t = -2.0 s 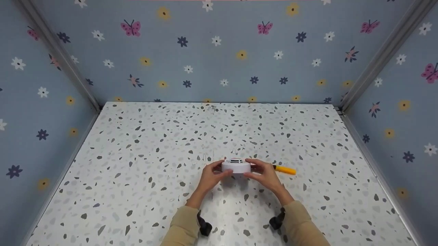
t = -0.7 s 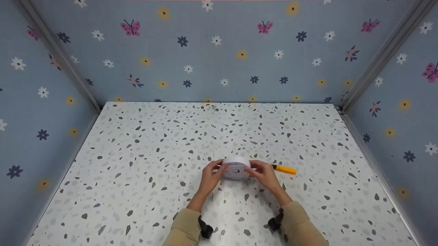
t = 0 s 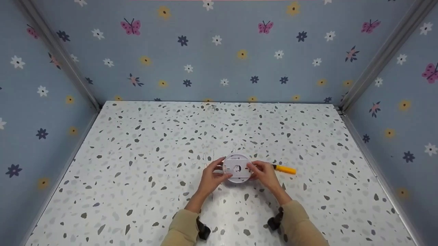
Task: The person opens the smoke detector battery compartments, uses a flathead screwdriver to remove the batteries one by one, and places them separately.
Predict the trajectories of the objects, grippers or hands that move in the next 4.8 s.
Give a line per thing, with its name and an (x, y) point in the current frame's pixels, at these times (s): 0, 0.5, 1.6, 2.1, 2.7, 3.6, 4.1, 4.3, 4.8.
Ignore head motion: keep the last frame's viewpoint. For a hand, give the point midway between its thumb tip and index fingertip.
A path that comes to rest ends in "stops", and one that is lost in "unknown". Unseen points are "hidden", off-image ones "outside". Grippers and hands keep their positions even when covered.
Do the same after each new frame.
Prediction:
right hand: (242, 161) (242, 161) (241, 161) (239, 166) (238, 169) (238, 167) (239, 163) (239, 160) (238, 158)

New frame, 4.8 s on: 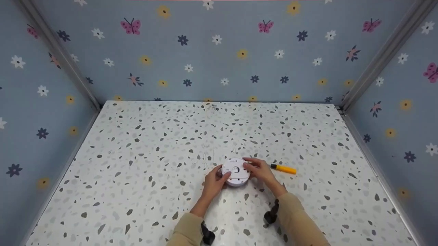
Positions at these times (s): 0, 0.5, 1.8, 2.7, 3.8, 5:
right hand: (238, 158) (238, 158) (239, 158) (239, 160) (232, 166) (232, 166)

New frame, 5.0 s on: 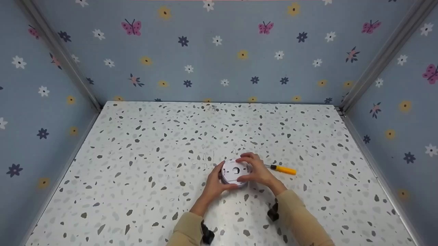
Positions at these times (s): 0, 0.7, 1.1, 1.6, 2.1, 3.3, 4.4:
white plastic back cover plate: (235, 170) (236, 170) (238, 169) (245, 173) (258, 177) (267, 181) (267, 183)
right hand: (231, 167) (232, 166) (234, 166) (242, 169) (256, 173) (263, 177) (277, 168)

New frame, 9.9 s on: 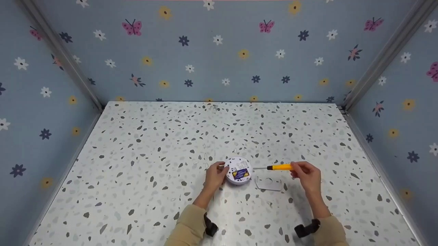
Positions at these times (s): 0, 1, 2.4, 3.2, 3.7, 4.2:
yellow-handled flathead screwdriver: (276, 167) (270, 169) (265, 166) stops
left hand: (222, 161) (228, 165) stops
right hand: (288, 160) (279, 159) (270, 155) (262, 155) (265, 155) (269, 155)

